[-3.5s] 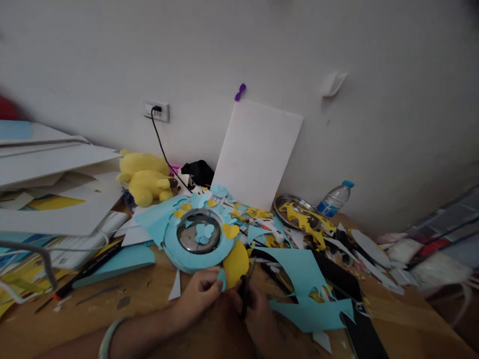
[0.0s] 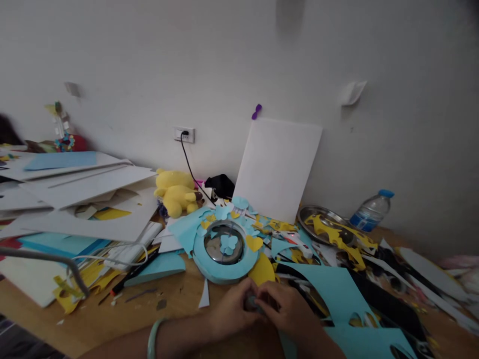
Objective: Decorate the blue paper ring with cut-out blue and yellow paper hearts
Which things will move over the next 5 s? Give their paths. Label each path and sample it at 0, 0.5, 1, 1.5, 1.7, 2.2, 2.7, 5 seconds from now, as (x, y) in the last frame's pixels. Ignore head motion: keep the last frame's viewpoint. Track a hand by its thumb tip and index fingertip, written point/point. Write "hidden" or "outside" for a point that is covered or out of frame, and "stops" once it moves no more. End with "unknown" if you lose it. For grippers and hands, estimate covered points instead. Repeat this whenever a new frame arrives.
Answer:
small blue paper heart: (253, 301) (255, 297) (258, 299) (261, 296) hidden hidden hidden (262, 286)
white hot glue gun: (302, 248) (302, 248) (302, 248) (302, 248) (284, 235) (235, 195) (186, 218) (292, 252)
left hand: (265, 323)/(256, 301) (267, 305)/(255, 289) (262, 302)/(255, 294) (254, 302)/(264, 305) (257, 319)/(268, 316) (260, 311)/(266, 291) (259, 311)/(265, 295) (263, 295)/(263, 291)
right hand: (258, 302)/(259, 304) (261, 293)/(257, 296) (263, 289)/(259, 292) (293, 236)/(301, 243) (289, 232)/(293, 237) (254, 206)/(267, 195) (228, 222)/(228, 209) (287, 246)/(292, 251)

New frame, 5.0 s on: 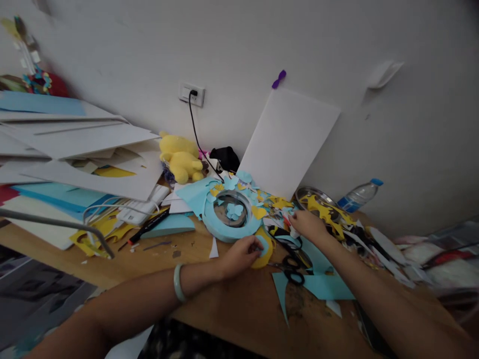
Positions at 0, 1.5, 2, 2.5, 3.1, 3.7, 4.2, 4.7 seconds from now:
small blue paper heart: (262, 244) (214, 207) (213, 209) (212, 209) (210, 203) stops
rounded yellow paper piece: (263, 253) (263, 253) (263, 253) (263, 253) (263, 253) (267, 234) (279, 251) (267, 256)
left hand: (264, 251)/(263, 248) (265, 269)/(272, 261) unknown
right hand: (285, 216)/(289, 220) (218, 210)/(211, 209) (225, 215)/(210, 212) (226, 215)/(209, 211) (267, 262)/(264, 249) (276, 249)/(269, 255) (282, 240)/(278, 246) (282, 250)/(276, 253)

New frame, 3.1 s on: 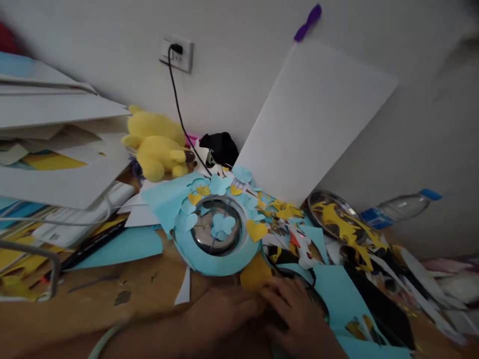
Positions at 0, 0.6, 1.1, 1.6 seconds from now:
rounded yellow paper piece: (256, 274) (252, 281) (267, 326) (246, 323)
left hand: (249, 325)/(251, 327) (246, 306)/(252, 310) (267, 303)/(251, 319) (268, 324)/(248, 341)
right hand: (263, 313)/(259, 294) (280, 305)/(268, 311) (289, 288)/(282, 290) (289, 304)/(279, 303)

